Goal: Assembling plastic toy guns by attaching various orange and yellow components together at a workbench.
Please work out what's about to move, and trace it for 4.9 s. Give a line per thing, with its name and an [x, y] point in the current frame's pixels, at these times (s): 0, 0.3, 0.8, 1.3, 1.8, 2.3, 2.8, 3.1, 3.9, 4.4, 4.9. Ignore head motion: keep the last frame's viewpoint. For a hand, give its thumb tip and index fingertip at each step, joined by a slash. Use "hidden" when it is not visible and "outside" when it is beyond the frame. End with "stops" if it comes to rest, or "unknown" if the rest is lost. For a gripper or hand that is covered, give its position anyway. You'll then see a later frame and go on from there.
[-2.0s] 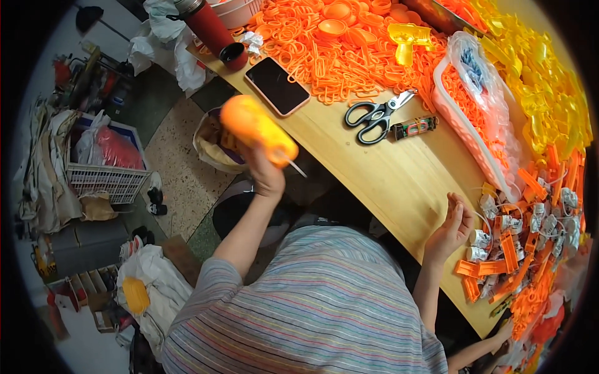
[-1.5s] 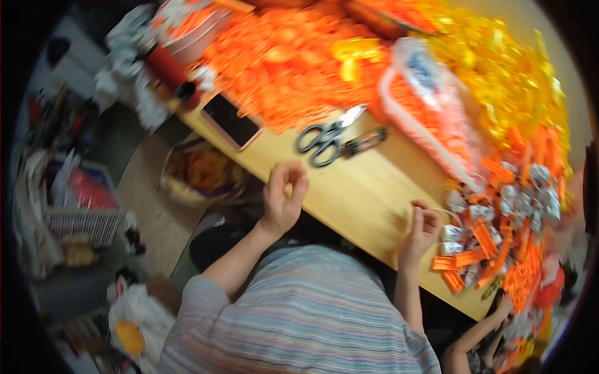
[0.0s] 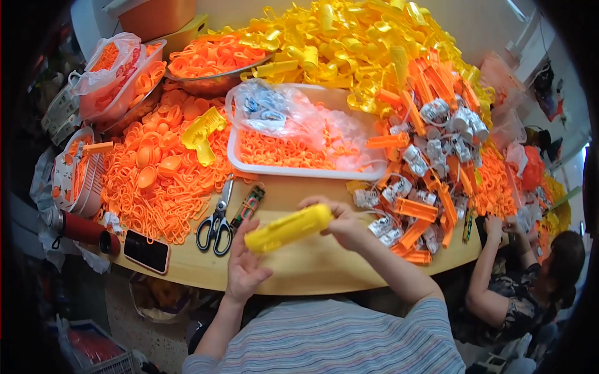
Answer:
yellow toy gun shell half: [288, 229] [292, 252] [290, 222] [290, 230] stops
orange battery holder: [416, 209] [416, 209] [410, 206] [384, 209] [362, 224] [286, 230] [294, 267] [301, 279] [249, 274] hidden hidden
white motor unit with tube: hidden hidden hidden hidden [379, 216] [333, 237] [326, 253] [324, 261] [322, 275] [328, 236] [312, 230]
left hand: [272, 268]/[251, 223] [292, 268]/[288, 244] [302, 266]/[300, 236] [377, 206]/[372, 199] [376, 214]/[381, 208] [306, 234]/[305, 234] [307, 270]/[305, 271] [304, 266]/[304, 278] [297, 261]/[298, 254] [304, 236]/[305, 230] [296, 232]/[296, 228]
right hand: [318, 223]/[304, 205] [320, 248]/[316, 232] [416, 216]/[423, 200] [375, 217]/[389, 209] [365, 219]/[380, 198] [341, 235]/[334, 221] [326, 231]/[318, 230] [321, 236]/[314, 239] [310, 253]/[310, 257] [315, 212]/[308, 210] [302, 213]/[301, 203]

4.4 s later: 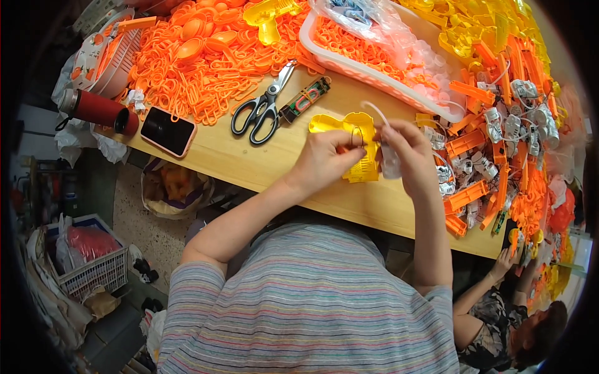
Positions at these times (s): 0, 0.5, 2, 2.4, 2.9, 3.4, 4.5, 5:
yellow toy gun shell half: [358, 140] [358, 140] [361, 145] [366, 141] [376, 149] [380, 151] [351, 189] [369, 170]
orange battery holder: hidden hidden hidden hidden [314, 184] [331, 192] hidden hidden
white motor unit with tube: [390, 159] [373, 146] [378, 153] [379, 153] [350, 119] [351, 113] [368, 143] [362, 143]
left hand: [361, 150]/[363, 145] [351, 144]/[352, 140] [348, 159]/[347, 154] [356, 160]/[378, 131] [354, 134]/[345, 112] [357, 128]/[345, 109] [363, 153]/[361, 129] [359, 158]/[359, 133]
right hand: [386, 126]/[376, 123] [369, 123]/[368, 114] [378, 147]/[387, 128] [363, 149]/[385, 125] [363, 181]/[400, 146] [364, 163]/[410, 140] [353, 170]/[374, 141] [362, 167]/[394, 133]

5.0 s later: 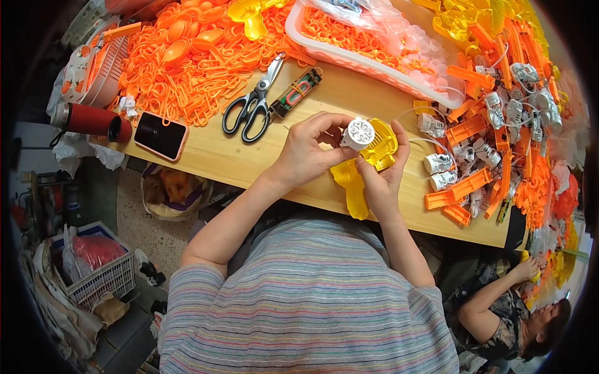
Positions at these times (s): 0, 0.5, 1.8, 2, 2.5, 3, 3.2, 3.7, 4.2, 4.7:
yellow toy gun shell half: [365, 164] [366, 162] [366, 179] [358, 176] [360, 146] [352, 139] stops
orange battery holder: hidden hidden hidden [304, 156] [288, 125] [288, 125] [288, 125] [288, 125] [288, 125] [282, 122]
white motor unit with tube: [358, 135] [361, 140] [392, 149] [396, 160] [369, 148] [362, 141] [360, 142] [363, 141] [359, 143] [366, 144]
left hand: [355, 150]/[354, 125] [354, 155]/[358, 128] [376, 161]/[385, 131] [383, 159]/[402, 133] [357, 149]/[357, 140] [344, 161]/[352, 149] [343, 146]/[347, 136] [350, 147]/[347, 146] [346, 179]/[346, 175] [344, 149]/[349, 138]
right hand: [359, 160]/[391, 122] [349, 164]/[389, 118] [387, 150]/[402, 136] [390, 161]/[409, 143] [365, 157]/[375, 143] [358, 151]/[364, 141] [354, 152]/[365, 141] [356, 152]/[366, 141] [355, 151]/[366, 142] [361, 152]/[374, 143]

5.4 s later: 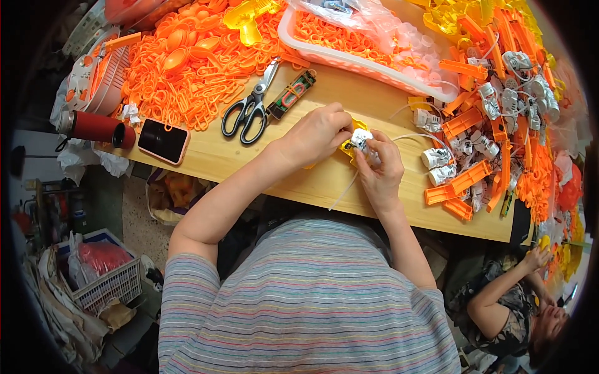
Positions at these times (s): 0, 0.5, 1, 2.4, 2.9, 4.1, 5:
orange battery holder: [291, 151] [300, 170] [301, 169] [341, 131] [345, 131] [340, 128] [340, 128]
white motor unit with tube: [363, 141] [363, 141] [363, 141] [363, 144] [363, 140] [361, 125] [361, 125]
left hand: [347, 134]/[345, 133] [344, 134]/[342, 134] [342, 137]/[342, 136] [334, 138]/[335, 114] [334, 139]/[335, 118] [342, 40]/[332, 35] [337, 129]/[338, 123]
right hand: [358, 151]/[370, 139] [359, 150]/[371, 139] [360, 150]/[371, 139] [356, 153]/[367, 145] [355, 151]/[366, 143] [356, 139]/[367, 127] [357, 137]/[367, 125]

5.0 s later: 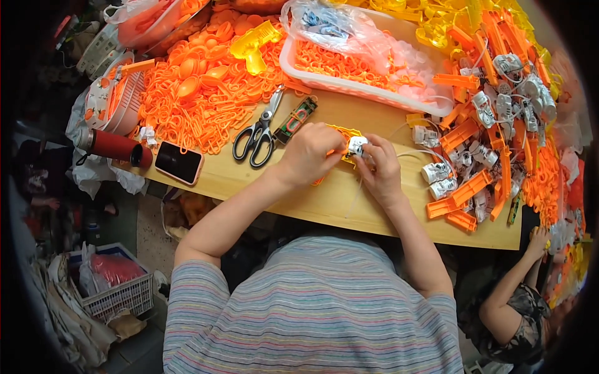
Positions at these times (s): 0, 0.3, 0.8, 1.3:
small orange ring trigger: [339, 150] [345, 163] stops
left hand: [338, 151]/[339, 146] [338, 172]/[337, 168] [340, 174]/[341, 169] [309, 124]/[296, 114]

